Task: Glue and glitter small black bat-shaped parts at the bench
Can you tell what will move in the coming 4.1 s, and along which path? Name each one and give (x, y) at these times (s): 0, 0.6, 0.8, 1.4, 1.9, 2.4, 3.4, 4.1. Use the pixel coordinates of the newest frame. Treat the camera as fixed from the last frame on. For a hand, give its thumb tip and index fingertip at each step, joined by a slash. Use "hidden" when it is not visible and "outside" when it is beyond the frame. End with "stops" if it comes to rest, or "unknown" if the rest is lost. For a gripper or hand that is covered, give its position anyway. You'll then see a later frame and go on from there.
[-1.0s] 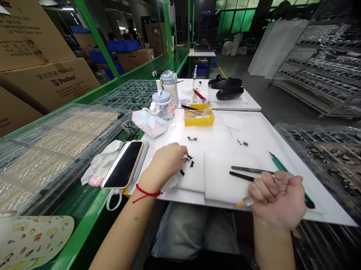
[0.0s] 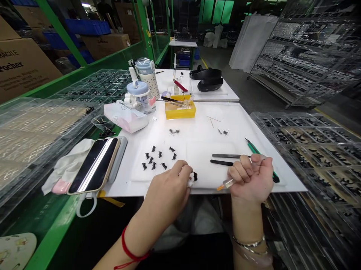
glue syringe with orange needle: (236, 178) (229, 165) (229, 165) (229, 165) (231, 165) (236, 174) (231, 166) (230, 165)
left hand: (182, 182)/(190, 176) (189, 182)/(196, 176) (189, 181)/(196, 175) (194, 180)/(197, 176) stops
right hand: (271, 156)/(257, 163) (268, 155)/(246, 158) (265, 154)/(244, 158) (264, 154)/(241, 158) (266, 153)/(243, 161) (281, 170)/(241, 173) (261, 151)/(242, 160) (261, 150)/(241, 160)

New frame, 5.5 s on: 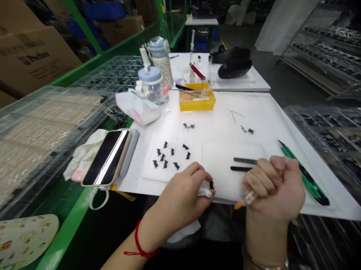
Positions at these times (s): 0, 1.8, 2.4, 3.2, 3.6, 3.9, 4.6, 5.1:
glue syringe with orange needle: (255, 194) (299, 211) (286, 180) (272, 172) (274, 172) (276, 175) (284, 194) (278, 178)
crumpled white tissue: (205, 192) (207, 166) (215, 176) (209, 180) stops
small black bat-shaped part: (212, 185) (175, 143) stops
small black bat-shaped part: (186, 147) (220, 170) (223, 178) stops
left hand: (207, 191)/(211, 183) (209, 169)/(217, 163) (217, 181)/(224, 179) stops
right hand: (303, 160)/(283, 174) outside/(354, 197) outside/(331, 178) (331, 167)/(300, 167) (332, 169)/(300, 170) (334, 171)/(303, 172) outside/(303, 208) (347, 175)/(314, 173)

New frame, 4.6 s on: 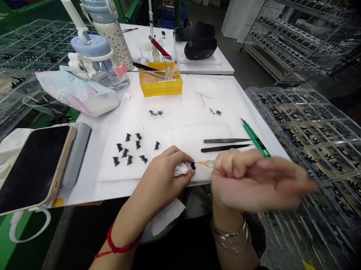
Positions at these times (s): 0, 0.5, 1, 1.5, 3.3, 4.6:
glue syringe with orange needle: (243, 170) (240, 155) (238, 153) (235, 153) (267, 189) (224, 165)
crumpled white tissue: (181, 170) (178, 170) (178, 170) (179, 170) (189, 170) (172, 161)
left hand: (190, 170)/(194, 165) (190, 171)/(193, 165) (190, 170)/(194, 165) (191, 170)/(194, 164) (189, 175)/(191, 167) (171, 167)/(176, 157)
right hand: (311, 178)/(257, 179) (286, 142)/(265, 145) (275, 137)/(255, 143) (276, 137)/(254, 143) (271, 139)/(285, 141) (296, 155)/(243, 148)

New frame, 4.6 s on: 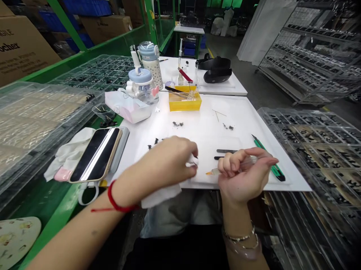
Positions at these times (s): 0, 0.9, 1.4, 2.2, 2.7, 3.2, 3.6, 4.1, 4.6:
glue syringe with orange needle: (234, 165) (242, 163) (240, 164) (241, 163) (241, 164) (249, 183) (242, 167) stops
crumpled white tissue: (192, 161) (192, 178) (193, 180) stops
left hand: (191, 165)/(194, 159) (201, 181)/(203, 174) stops
right hand: (287, 160)/(250, 154) (277, 151)/(257, 158) (276, 152)/(256, 160) (276, 151)/(254, 160) (276, 151)/(254, 159) (316, 179)/(273, 191) (280, 155)/(257, 162) (274, 154)/(253, 162) (274, 155)/(254, 164)

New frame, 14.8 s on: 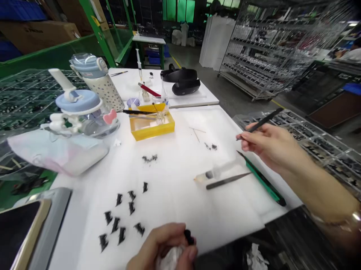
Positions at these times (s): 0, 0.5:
black tweezers: (259, 124) (248, 223)
right hand: (240, 137)/(246, 133) (216, 232)/(223, 221)

